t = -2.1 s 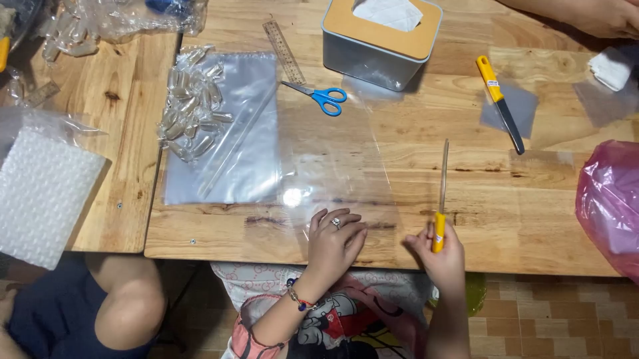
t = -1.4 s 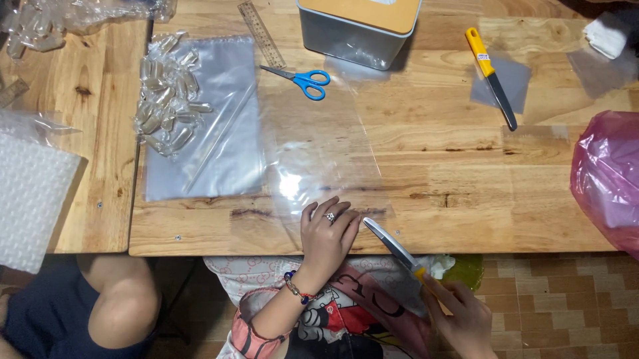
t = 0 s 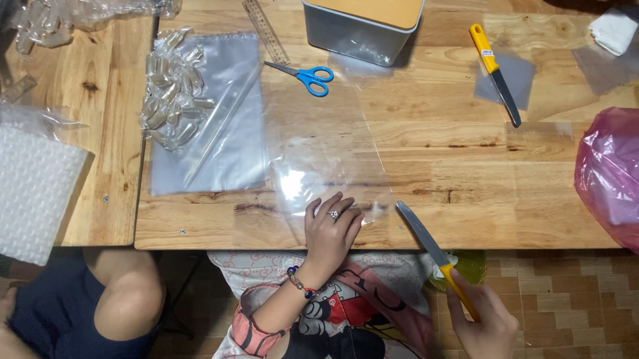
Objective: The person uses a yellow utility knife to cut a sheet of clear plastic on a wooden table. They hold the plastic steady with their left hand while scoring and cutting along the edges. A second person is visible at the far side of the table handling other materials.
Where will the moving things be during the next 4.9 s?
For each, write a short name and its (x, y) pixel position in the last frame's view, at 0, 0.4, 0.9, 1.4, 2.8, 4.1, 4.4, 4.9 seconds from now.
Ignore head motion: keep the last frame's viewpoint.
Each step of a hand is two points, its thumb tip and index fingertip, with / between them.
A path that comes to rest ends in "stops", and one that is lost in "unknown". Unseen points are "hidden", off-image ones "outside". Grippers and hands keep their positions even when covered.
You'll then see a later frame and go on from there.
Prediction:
yellow-handled knife: (439, 259) (417, 271) (410, 243) (404, 242) (403, 246) (421, 258) (435, 246) (425, 243)
left hand: (361, 215)/(358, 213) (361, 215)/(357, 214) (363, 214)/(359, 213) (380, 229)/(358, 221) (385, 218)/(378, 165) (383, 210)/(379, 165) stops
right hand: (452, 286)/(455, 274) (431, 295)/(432, 279) (421, 282)/(417, 257) (410, 280)/(408, 257) (406, 280)/(406, 258) (431, 295)/(429, 273) (445, 281)/(442, 259) (445, 277)/(435, 256)

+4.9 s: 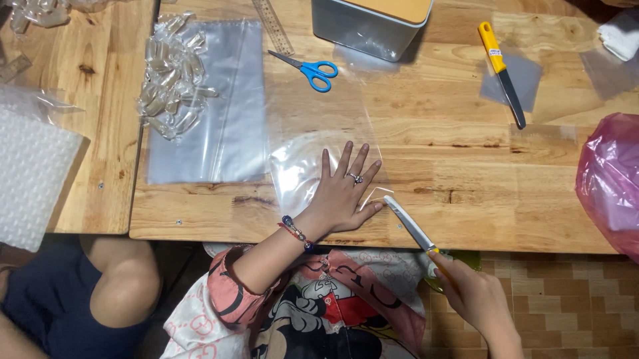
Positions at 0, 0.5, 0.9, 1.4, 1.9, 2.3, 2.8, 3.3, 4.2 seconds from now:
yellow-handled knife: (423, 241) (442, 250) (433, 245) (433, 264) (407, 241) (404, 233) (393, 220) (395, 217) (399, 225)
right hand: (442, 276)/(433, 255) (457, 284)/(450, 263) (450, 275)/(442, 256) (452, 299)/(443, 277) (420, 275)/(415, 253) (414, 264)/(412, 245) (397, 257)/(397, 231) (399, 254)/(396, 228) (405, 262)/(401, 235)

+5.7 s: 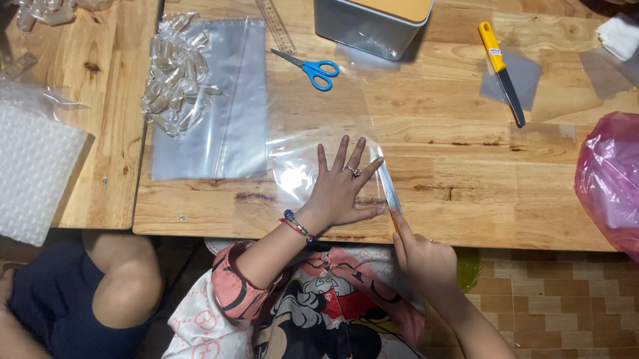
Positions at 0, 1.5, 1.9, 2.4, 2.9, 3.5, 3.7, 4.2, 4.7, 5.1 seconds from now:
yellow-handled knife: (394, 203) (390, 198) (393, 201) (391, 205) (389, 199) (388, 188) (387, 185) (391, 188) (394, 194) (386, 178)
left hand: (384, 211)/(383, 158) (383, 213)/(384, 159) (382, 213)/(383, 159) (385, 213)/(383, 157) (377, 191)/(377, 152) (377, 191)/(363, 151) (377, 194)/(371, 146) (374, 196)/(372, 146) (376, 198)/(371, 144) (378, 199)/(363, 139)
right hand: (399, 235)/(395, 212) (395, 228)/(389, 202) (399, 234)/(394, 207) (397, 237)/(398, 207) (395, 226)/(400, 217) (390, 215)/(395, 206) (390, 211)/(392, 199) (394, 214)/(396, 208) (398, 220)/(399, 213) (389, 202)/(391, 195)

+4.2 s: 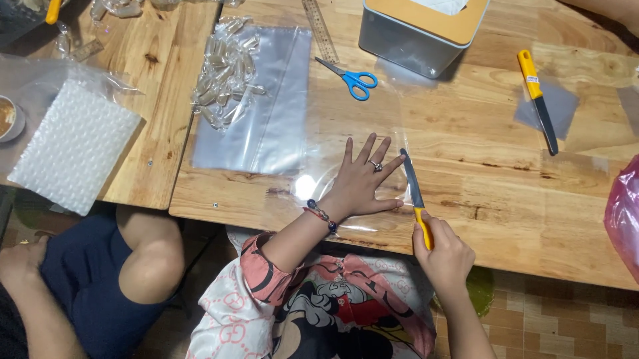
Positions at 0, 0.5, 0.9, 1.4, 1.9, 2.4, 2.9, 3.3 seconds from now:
yellow-handled knife: (417, 200) (420, 206) (414, 190) (418, 192) (421, 200) (412, 173) (417, 181) (417, 184)
left hand: (402, 206)/(404, 157) (403, 208)/(404, 155) (406, 209)/(396, 150) (399, 192)/(397, 150) stops
right hand: (418, 227)/(421, 221) (422, 233)/(424, 225) (415, 213)/(417, 207) (420, 217)/(423, 211) (421, 226)/(424, 220) (413, 198)/(415, 191) (418, 207)/(422, 200) (419, 210)/(422, 202)

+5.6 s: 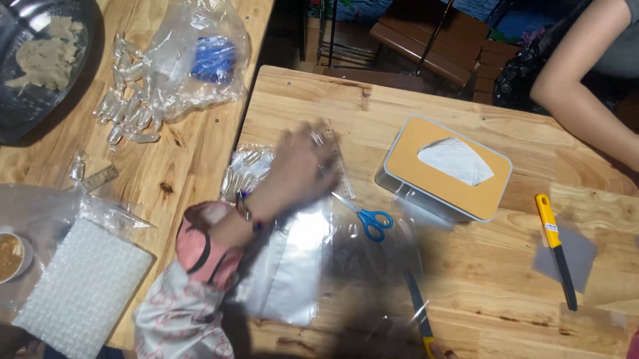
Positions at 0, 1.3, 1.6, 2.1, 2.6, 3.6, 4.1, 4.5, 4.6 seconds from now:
yellow-handled knife: (422, 324) (429, 331) (427, 324) (430, 328) (425, 319) (426, 316) (430, 314) (433, 321) (434, 323)
clear plastic sheet: (371, 289) (370, 303) (368, 297) stops
left hand: (339, 173)/(340, 139) outside/(418, 313) outside/(416, 304) outside/(415, 301) outside/(415, 300) (419, 340)/(414, 304) (419, 337)/(413, 278) stops
right hand: (420, 337)/(421, 323) (433, 358)/(435, 349) (434, 356)/(434, 344) outside/(437, 346) (428, 351)/(430, 340) (431, 349)/(434, 337) (432, 344)/(436, 338) (434, 353)/(439, 342) (434, 355)/(439, 344)

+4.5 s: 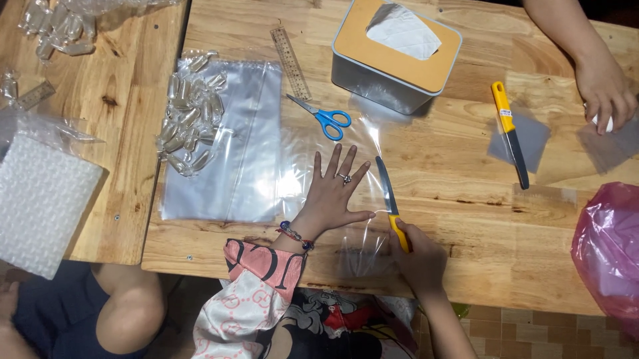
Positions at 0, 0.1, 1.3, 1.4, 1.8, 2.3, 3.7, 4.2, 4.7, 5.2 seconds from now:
yellow-handled knife: (391, 206) (393, 208) (392, 199) (392, 200) (393, 201) (393, 195) (388, 169) stops
left hand: (376, 218)/(369, 164) (376, 218)/(369, 163) (371, 199)/(371, 163) (371, 200)/(371, 162) (370, 200)/(370, 162) (371, 201)/(370, 163) (371, 200)/(371, 162) (361, 172)/(353, 145) (373, 185)/(354, 144) (373, 185)/(357, 140)
right hand: (393, 234)/(397, 224) (393, 236)/(397, 226) (394, 225)/(397, 217) (395, 228)/(398, 218) (394, 228)/(397, 218) (395, 221)/(398, 213) (391, 196)/(394, 191) stops

